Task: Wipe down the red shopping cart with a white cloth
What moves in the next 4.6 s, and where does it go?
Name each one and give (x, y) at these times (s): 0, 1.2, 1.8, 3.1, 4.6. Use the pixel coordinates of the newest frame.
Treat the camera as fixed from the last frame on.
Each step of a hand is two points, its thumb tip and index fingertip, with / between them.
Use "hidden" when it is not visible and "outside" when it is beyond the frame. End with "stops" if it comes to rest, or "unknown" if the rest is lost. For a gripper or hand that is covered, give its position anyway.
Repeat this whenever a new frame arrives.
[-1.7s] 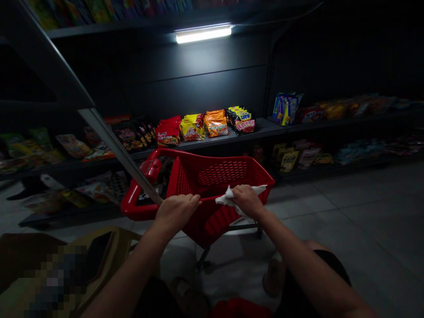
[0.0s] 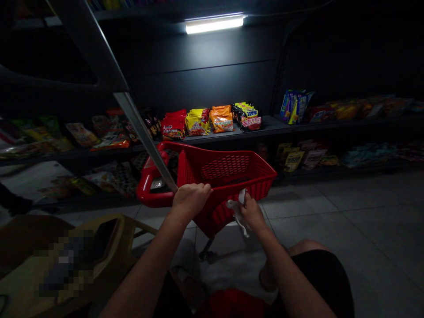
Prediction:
white cloth: (239, 210) (238, 219) (229, 221) (214, 231) (229, 220)
right hand: (242, 204)/(243, 193) (237, 208)/(233, 201) (231, 215)/(227, 206) (216, 231)/(211, 220) (230, 218)/(229, 205)

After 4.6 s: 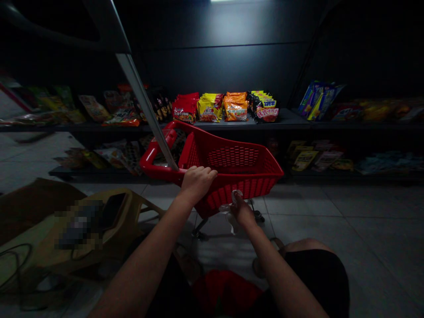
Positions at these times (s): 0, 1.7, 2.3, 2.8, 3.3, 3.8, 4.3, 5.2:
white cloth: (233, 209) hidden (246, 205) (246, 205) (252, 203) (261, 203) stops

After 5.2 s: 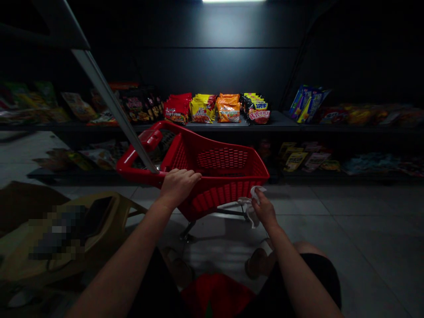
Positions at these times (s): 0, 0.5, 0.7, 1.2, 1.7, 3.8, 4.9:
white cloth: (252, 204) (251, 206) (249, 208) (244, 209) (237, 212) (223, 222) (214, 222)
right hand: (253, 200)/(254, 190) (253, 203)/(253, 194) (250, 205)/(252, 193) (245, 205)/(245, 195) (238, 207)/(239, 196) (222, 218)/(219, 205) (214, 217)/(211, 205)

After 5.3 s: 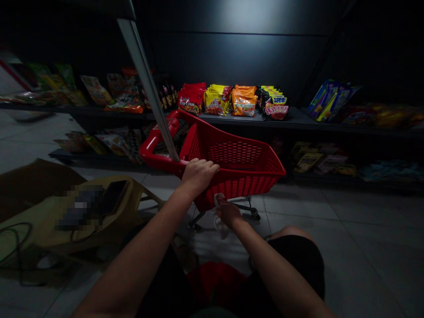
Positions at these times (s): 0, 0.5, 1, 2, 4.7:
white cloth: (219, 215) (214, 215) (216, 216) (213, 218) (236, 209)
right hand: (218, 210)/(216, 197) (214, 211)/(211, 199) (216, 214)/(212, 202) (215, 214)/(212, 202) (239, 204)/(236, 194)

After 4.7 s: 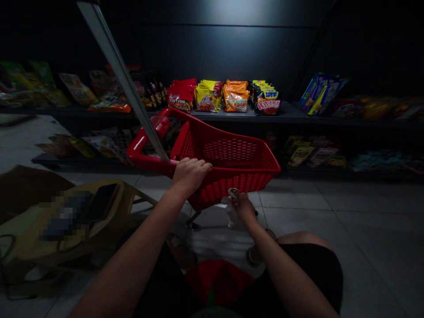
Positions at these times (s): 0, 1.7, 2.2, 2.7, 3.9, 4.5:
white cloth: (232, 207) (234, 212) (235, 209) (237, 208) (247, 204) (249, 203)
right hand: (235, 201)/(231, 191) (237, 206)/(235, 197) (237, 205)/(235, 196) (241, 203)/(240, 194) (251, 200)/(251, 193) (253, 198)/(253, 192)

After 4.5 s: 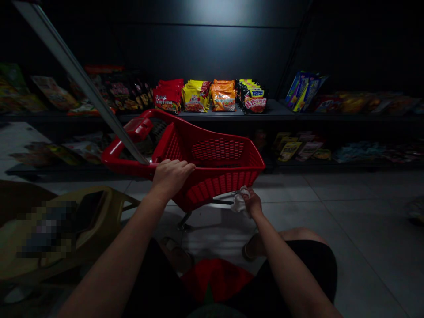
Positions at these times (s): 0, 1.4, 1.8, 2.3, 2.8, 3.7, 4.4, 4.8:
white cloth: (240, 200) (228, 207) (221, 212) (217, 213) (211, 218) (219, 217) (219, 185) (278, 185)
left hand: (192, 169)/(192, 169) (192, 171)/(193, 170) (193, 171)/(193, 170) (194, 172)/(194, 171) (193, 172)/(194, 171) (191, 173)/(193, 171) (188, 176)/(193, 172) (187, 178)/(191, 173)
right hand: (244, 195)/(244, 189) (228, 203)/(229, 192) (224, 207)/(223, 195) (221, 209)/(218, 197) (215, 211)/(211, 200) (224, 209)/(221, 199) (224, 174)/(216, 166) (284, 178)/(283, 176)

